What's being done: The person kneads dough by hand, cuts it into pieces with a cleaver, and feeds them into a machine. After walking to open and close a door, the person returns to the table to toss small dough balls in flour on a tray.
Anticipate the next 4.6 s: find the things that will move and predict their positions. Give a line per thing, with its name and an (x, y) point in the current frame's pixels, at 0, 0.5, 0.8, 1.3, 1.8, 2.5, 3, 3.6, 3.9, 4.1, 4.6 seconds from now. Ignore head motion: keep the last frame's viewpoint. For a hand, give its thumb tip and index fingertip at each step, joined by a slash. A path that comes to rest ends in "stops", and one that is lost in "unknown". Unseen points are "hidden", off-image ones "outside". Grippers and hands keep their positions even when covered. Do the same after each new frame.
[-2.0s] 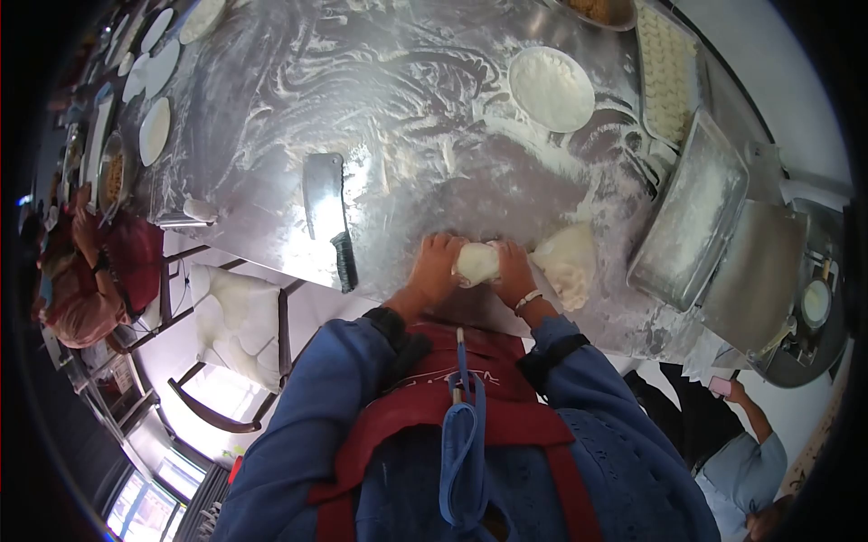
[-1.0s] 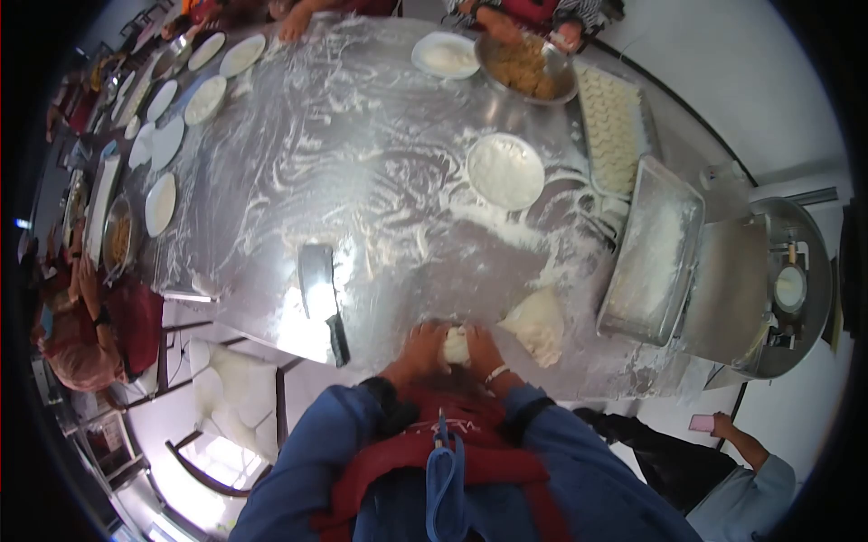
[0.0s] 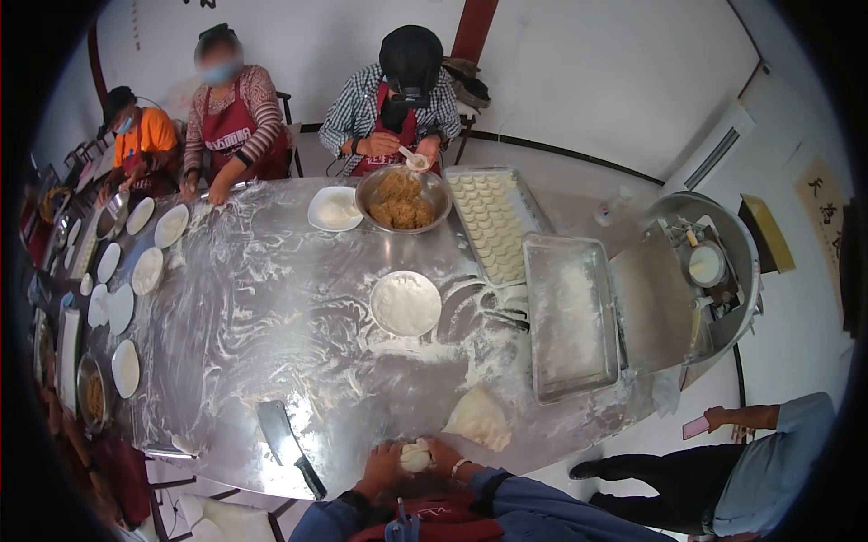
oval lump of kneaded dough: (415, 457) (411, 460) (415, 461) (488, 482) (554, 493) (536, 503) (549, 507) (546, 522) (551, 521) (556, 514) (604, 506)
left hand: (413, 477)/(402, 444) (413, 479)/(402, 447) (418, 483)/(413, 459) (487, 493)/(484, 474) (520, 484)/(547, 478) (535, 503)/(521, 475) (547, 522)/(536, 484) (560, 525)/(542, 491) (563, 522)/(536, 487) (566, 517)/(549, 486) (605, 503)/(597, 474)
right hand: (417, 469)/(417, 441) (415, 469)/(415, 444) (419, 469)/(415, 440) (503, 465)/(480, 437) (580, 469)/(583, 456) (544, 503)/(549, 468) (566, 492)/(567, 454) (568, 505)/(565, 488) (568, 516)/(567, 487) (567, 504)/(572, 492) (622, 484)/(629, 474)

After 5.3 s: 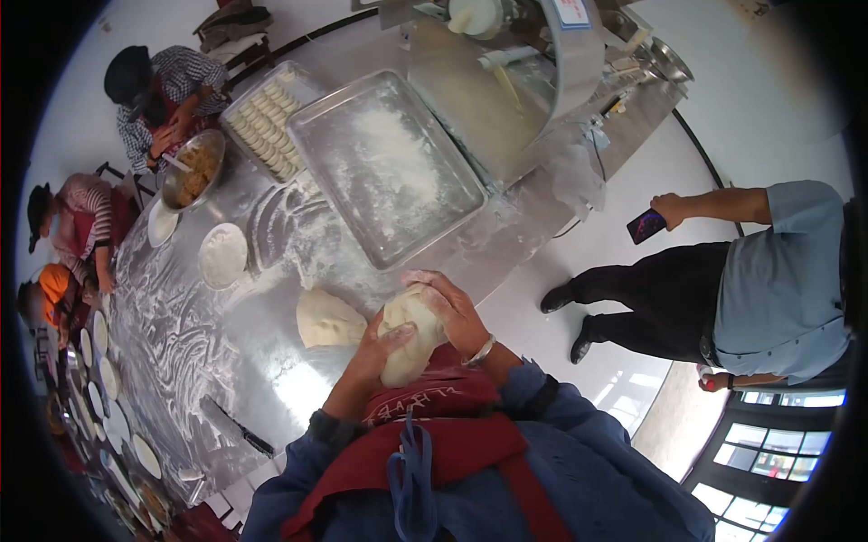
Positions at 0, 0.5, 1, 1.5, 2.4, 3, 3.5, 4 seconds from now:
oval lump of kneaded dough: (410, 335) (439, 270) (465, 254) (460, 246) (489, 221) (500, 211) (532, 208) (499, 256)
left hand: (410, 328)/(409, 303) (438, 256)/(429, 255) (459, 241)/(450, 241) (456, 233)/(455, 228) (484, 210)/(476, 211) (497, 198)/(480, 199) (534, 206)/(509, 190) (517, 296)/(461, 234)
right hand: (423, 299)/(413, 279) (519, 240)/(522, 235) (520, 232)/(519, 229) (561, 176)/(559, 169) (613, 113)/(610, 115) (612, 113)/(616, 118) (586, 169)/(568, 167) (513, 254)/(496, 215)

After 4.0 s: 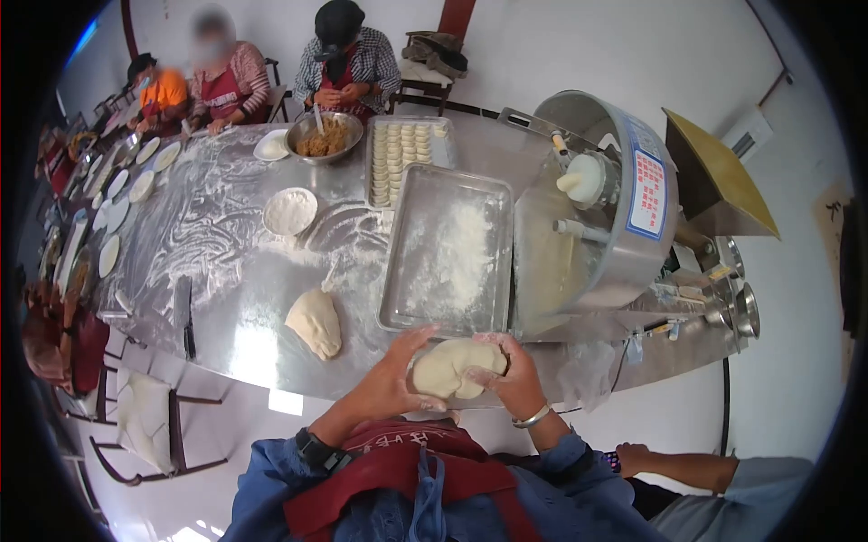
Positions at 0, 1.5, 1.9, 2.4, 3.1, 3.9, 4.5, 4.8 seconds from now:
wedge-shaped lump of dough: (315, 322) (315, 322) (315, 322) (315, 322) (311, 313) (297, 279) stops
black-handled cleaver: (183, 310) (183, 310) (183, 310) (183, 310) (186, 297) (293, 294) (308, 302) (313, 308)
left hand: (445, 406)/(441, 333) (368, 369)/(369, 343) (333, 388)/(331, 370) (193, 353)/(181, 345) (195, 319)/(181, 310) (266, 308)/(264, 305) (287, 313)/(290, 309) (295, 317)/(300, 311)
right hand: (466, 375)/(479, 341) (654, 228)/(668, 191) (439, 362)/(427, 338) (323, 338)/(339, 305) (307, 325)/(331, 296) (325, 244)/(337, 231) (326, 271)/(331, 260) (327, 272)/(331, 258)

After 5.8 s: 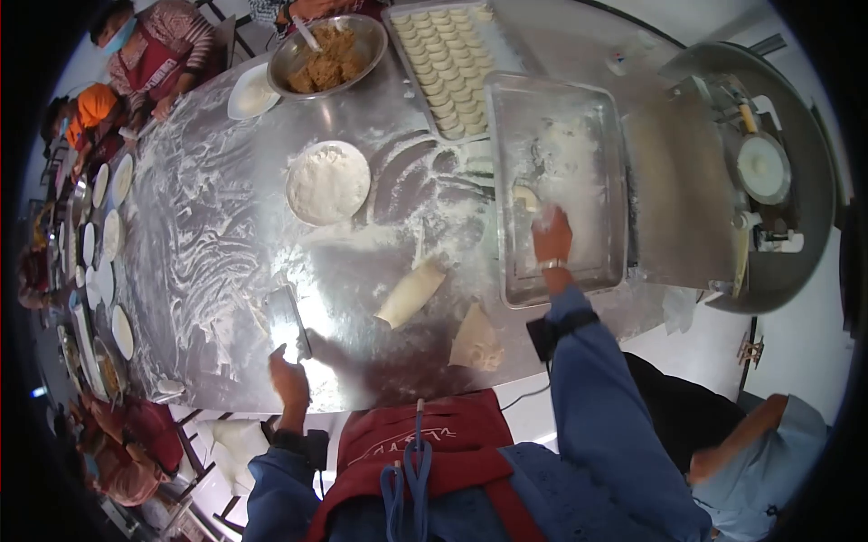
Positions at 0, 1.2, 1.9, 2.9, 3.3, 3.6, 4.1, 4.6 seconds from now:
log-shaped piece of dough: (411, 294) (398, 266) (397, 299) (420, 283) (428, 290) (428, 290) (428, 290) (434, 302)
bunch of small dough balls: hidden (565, 278) (565, 278) (565, 278) (565, 278) (565, 278) (548, 284) (549, 275)
left hand: (299, 364)/(288, 349) (384, 271)/(380, 246) (382, 305)/(382, 275) (394, 294)/(412, 274) (340, 208)/(342, 182) (356, 197)/(357, 186) (449, 247)/(455, 210) (424, 321)/(433, 291)
right hand: (532, 222)/(546, 204) (403, 270)/(402, 245) (411, 299)/(408, 280) (438, 319)/(437, 280) (549, 314)/(561, 291) (577, 282)/(600, 267) (556, 275)/(560, 263) (542, 324)/(541, 313)

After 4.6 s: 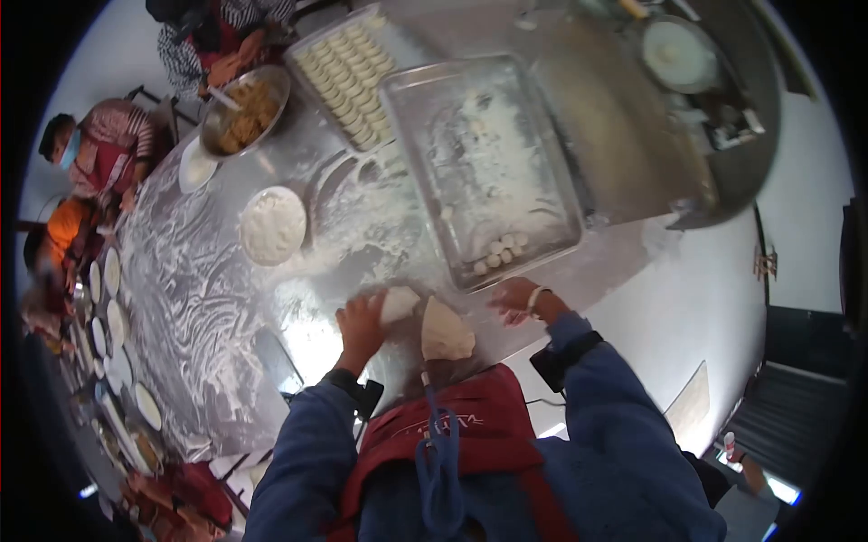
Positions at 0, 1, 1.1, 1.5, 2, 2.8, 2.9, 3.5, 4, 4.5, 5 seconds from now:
log-shaped piece of dough: (388, 305) (578, 382) (602, 395) (675, 391) (687, 340) hidden hidden hidden hidden hidden hidden
left hand: (385, 325)/(384, 295) (563, 409)/(567, 366) (595, 405)/(597, 371) (670, 376)/(674, 381) (677, 321)/(676, 320) (664, 311)/(650, 282) (659, 310)/(646, 284) (585, 356)/(574, 339) (478, 425)/(464, 409) (466, 352)/(472, 332) (340, 291)/(327, 277)
right hand: (499, 299)/(498, 288) (594, 366)/(614, 352) (628, 372)/(644, 356) (689, 370)/(701, 360) (694, 347)/(712, 311) unknown

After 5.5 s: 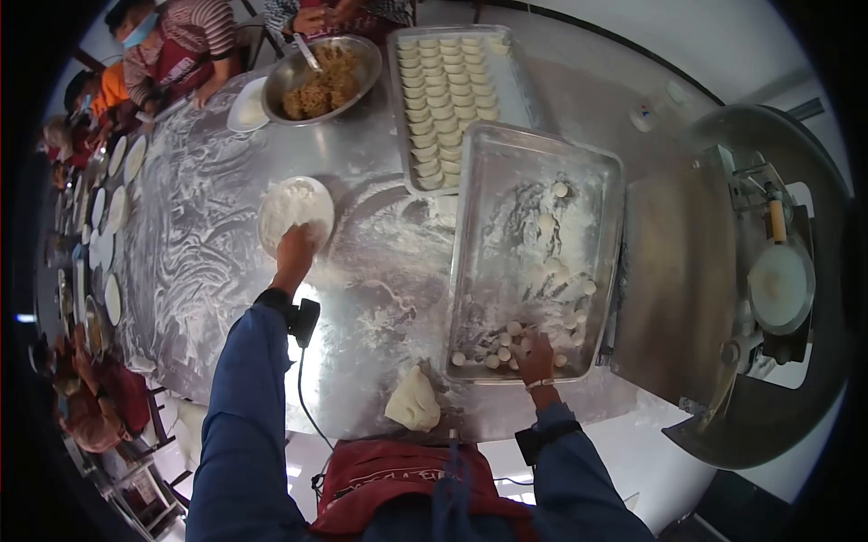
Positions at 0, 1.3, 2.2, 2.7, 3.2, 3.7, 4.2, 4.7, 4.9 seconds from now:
wedge-shaped lump of dough: (414, 401) (414, 401) (414, 401) (397, 394) (393, 403) (401, 404) (421, 394) (432, 399) (433, 404)
bunch of small dough balls: (507, 350) (492, 355) (504, 357) (511, 359) (511, 359) (511, 359) (485, 344) (499, 355) (514, 364)
left hand: (312, 238)/(312, 223) (330, 428)/(329, 413) (279, 501)/(274, 492) (281, 500)/(278, 492) (279, 491)/(278, 482) (317, 434)/(319, 422) (428, 411)/(436, 397) (410, 401)/(417, 392) (431, 388)/(438, 377)
right hand: (520, 344)/(530, 329) (489, 308)/(500, 284) (401, 409)/(418, 387) (404, 409)/(417, 379) (400, 421)/(411, 391) (428, 406)/(439, 376) (471, 367)/(477, 337) (507, 361)/(516, 337) (519, 399)/(535, 380)

